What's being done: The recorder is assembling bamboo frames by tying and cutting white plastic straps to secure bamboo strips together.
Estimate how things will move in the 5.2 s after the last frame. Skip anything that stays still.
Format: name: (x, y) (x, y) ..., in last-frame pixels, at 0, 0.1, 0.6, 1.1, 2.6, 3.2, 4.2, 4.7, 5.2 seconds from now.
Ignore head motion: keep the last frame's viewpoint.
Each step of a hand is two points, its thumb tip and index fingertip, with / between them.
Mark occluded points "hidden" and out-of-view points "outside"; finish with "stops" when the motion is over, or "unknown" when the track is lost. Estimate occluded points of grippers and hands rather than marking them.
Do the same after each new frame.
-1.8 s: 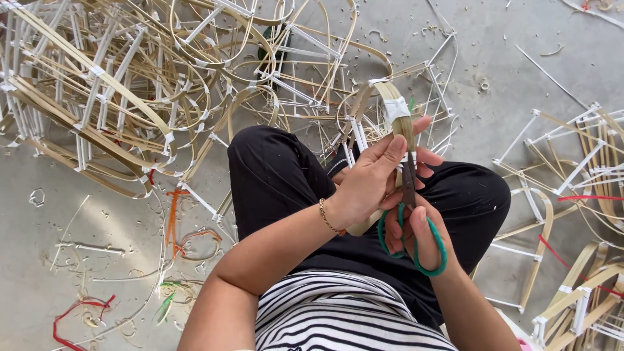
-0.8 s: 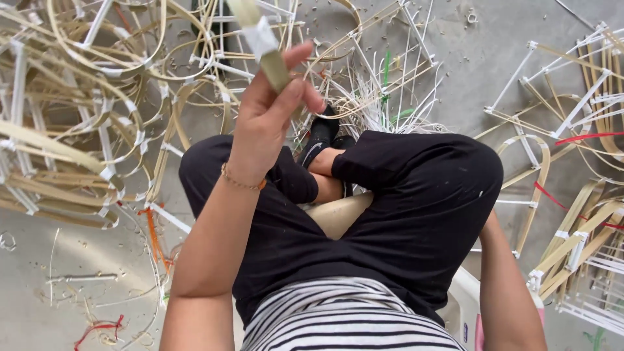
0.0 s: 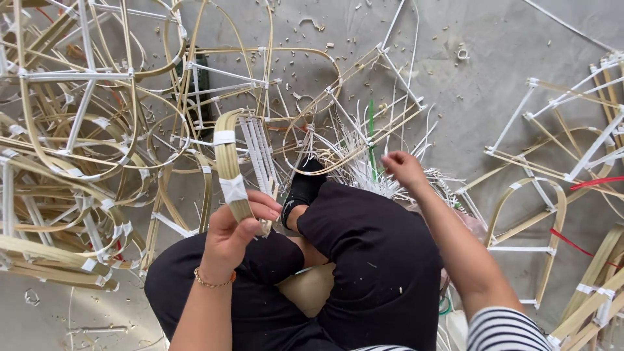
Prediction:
bundle of arched bamboo frames: (242, 171) (235, 168) (336, 215) (277, 268) (271, 265) (246, 265) (248, 328) outside (205, 318)
green-handled scissors: (446, 302) (446, 302) (446, 302) (446, 302) (462, 323) (336, 333) hidden hidden hidden
white plastic strap: hidden hidden (446, 213) (389, 253) (328, 276) (305, 275) (268, 349) (339, 258) (382, 234)
left hand: (254, 220)/(272, 216) (243, 216)/(264, 213) (363, 267)/(376, 245) (246, 339)/(254, 339) (320, 273)/(332, 266) (291, 274)/(306, 262) outside outside (237, 328)/(252, 278)
right hand: (385, 157)/(386, 160) (414, 135)/(411, 139) (469, 203)/(461, 197) unknown

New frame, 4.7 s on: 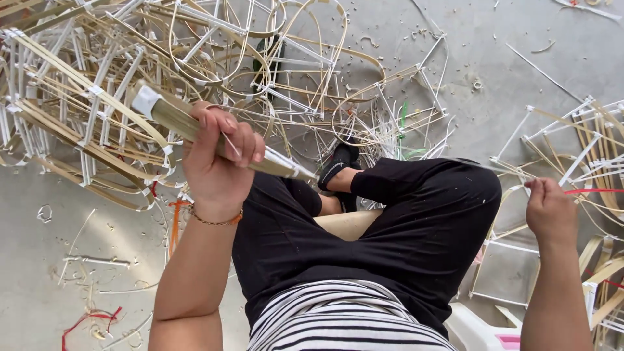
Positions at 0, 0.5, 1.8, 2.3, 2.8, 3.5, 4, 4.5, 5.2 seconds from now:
bundle of arched bamboo frames: (215, 137) (337, 163) (341, 194) (360, 240) (339, 207) (309, 221) (319, 201) (324, 201) (333, 192)
white plastic strap: (419, 166) (468, 135) (393, 142) (452, 195) (416, 163) (380, 181) (394, 160) (379, 156) (397, 135)
left hand: (200, 114)/(226, 135) (382, 153)/(393, 128) (306, 171)/(313, 193) (309, 259)/(329, 264) (295, 225)/(307, 231) (294, 228)/(292, 242) (296, 188)/(303, 211) (302, 203)/(303, 218) (306, 182)/(307, 198)
right hand: (537, 179)/(530, 185) (558, 150)/(560, 152) (387, 154)/(382, 150) (407, 240)/(396, 242) (379, 198)/(384, 216) (325, 227)/(335, 238) (347, 192)/(348, 199) (343, 197)/(346, 204) (384, 137)/(366, 129)

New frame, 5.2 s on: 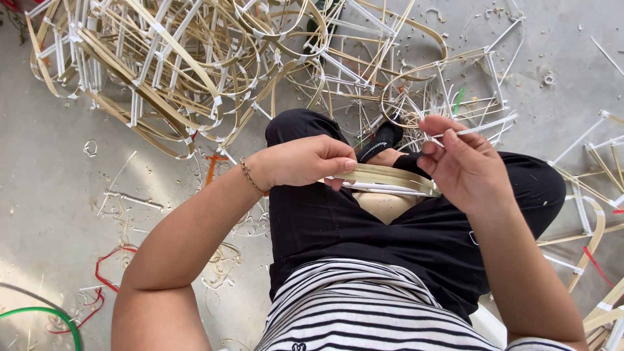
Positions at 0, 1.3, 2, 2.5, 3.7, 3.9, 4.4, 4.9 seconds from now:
bundle of arched bamboo frames: (382, 180) (367, 172) (364, 172) (385, 188) (376, 189) (376, 187) (381, 200) (380, 199)
white plastic strap: (468, 132) (408, 232) (418, 228) (364, 133) (372, 264) (370, 266) (409, 114) (423, 112)
left hand: (356, 164)/(352, 181) (356, 178)/(362, 161) (358, 174)/(370, 150) (359, 197)/(363, 169) (354, 192)/(360, 168) (355, 190)/(362, 169) (361, 216)/(364, 189) (354, 212)/(363, 191)
right hand: (452, 131)/(433, 119) (364, 179)/(373, 192) (364, 185)/(373, 185) (359, 155)/(361, 167) (360, 246)/(365, 237) (358, 251)/(365, 240) (369, 136)/(372, 150) (440, 93)/(434, 97)

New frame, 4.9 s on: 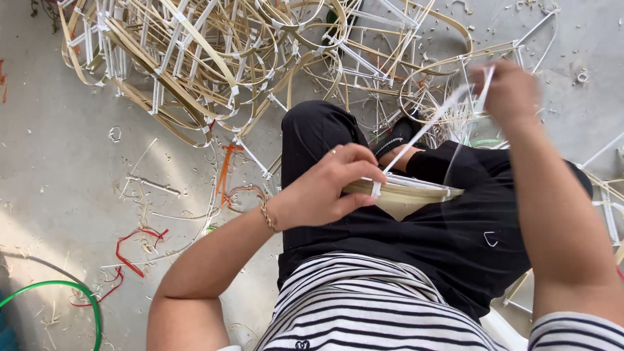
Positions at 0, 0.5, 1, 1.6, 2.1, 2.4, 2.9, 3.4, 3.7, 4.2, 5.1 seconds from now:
bundle of arched bamboo frames: (400, 189) (397, 181) (395, 186) (400, 186) (391, 190) (392, 189) (403, 174) (415, 100) (410, 70) (425, 97) (401, 115)
white plastic strap: (449, 104) (378, 188) (502, 183) (399, 153) (462, 218) (368, 163) (351, 104) (401, 158) (493, 133) (482, 85) (488, 150)
left hand: (371, 202)/(382, 180) (375, 188)/(381, 170) (372, 204)/(381, 176) (370, 199)/(381, 177) (367, 207)/(374, 186) (364, 205)/(374, 175) (361, 166)/(377, 145) (367, 131)/(377, 133) (368, 132)/(378, 131) (368, 146)/(381, 151) (374, 154)/(384, 156)
right hand: (469, 85)/(461, 89) (373, 206)/(371, 203) (383, 150)/(385, 162) (427, 172)/(429, 169) (388, 179)/(396, 178) (377, 152)/(375, 160) (438, 101)/(432, 108) (418, 134)/(408, 138) (436, 151)/(428, 154) (433, 135)/(429, 129) (401, 139)/(402, 133)

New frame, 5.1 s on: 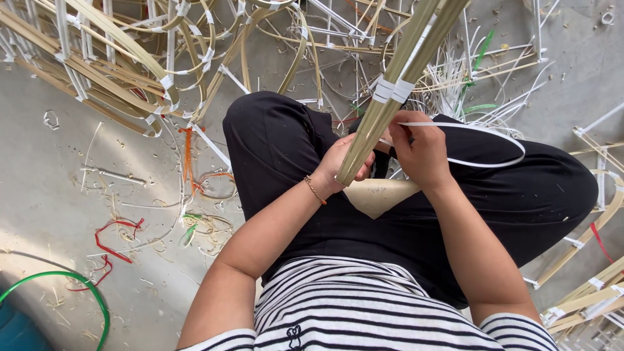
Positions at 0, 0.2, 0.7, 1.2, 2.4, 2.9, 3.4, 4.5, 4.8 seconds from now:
bundle of arched bamboo frames: (395, 88) (402, 89) (422, 89) (418, 82) (423, 84) (414, 77) (439, 88) (416, 96) (424, 114)
white plastic strap: (497, 138) (490, 127) (479, 141) (475, 143) (474, 151) (476, 144) (453, 143) (463, 141) (481, 149)
right hand: (392, 124)/(392, 117) (387, 130)/(387, 119) (373, 137)/(373, 122) (372, 137)/(371, 123) (369, 141)/(372, 132) (374, 139)/(378, 128) (368, 134)/(376, 128) (387, 118)/(392, 115) (397, 114)/(404, 118)

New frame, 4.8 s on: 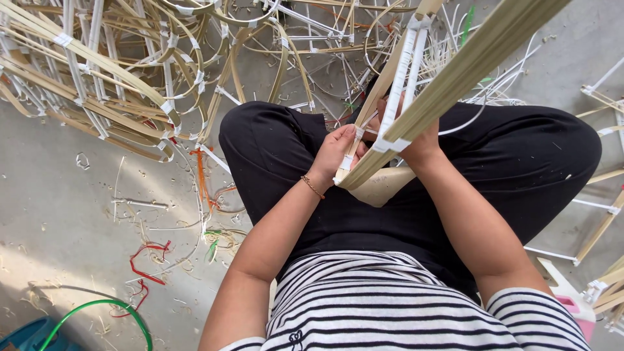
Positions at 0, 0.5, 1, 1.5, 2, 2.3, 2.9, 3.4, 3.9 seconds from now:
bundle of arched bamboo frames: (409, 98) (397, 83) (378, 86) (365, 73) (380, 63) (392, 69) (360, 43) (324, 25) (482, 82)
white plastic strap: (470, 121) (424, 155) (466, 113) (444, 119) (448, 118) (433, 122) (415, 238) (450, 189) (488, 182)
left hand: (351, 126)/(362, 136) (348, 126)/(363, 130) (348, 130)/(362, 132) (348, 128)/(358, 127) (348, 124)/(359, 127) (351, 121)/(362, 121) (376, 106)/(391, 111) (394, 60)/(401, 66) (507, 101)/(512, 112)
right hand: (379, 103)/(387, 105) (356, 127)/(360, 122) (363, 131)/(361, 120) (355, 145)/(361, 137) (363, 145)/(360, 138) (395, 178)/(394, 171) (393, 196)/(388, 190) (509, 234)/(480, 228) (545, 288)/(547, 283)

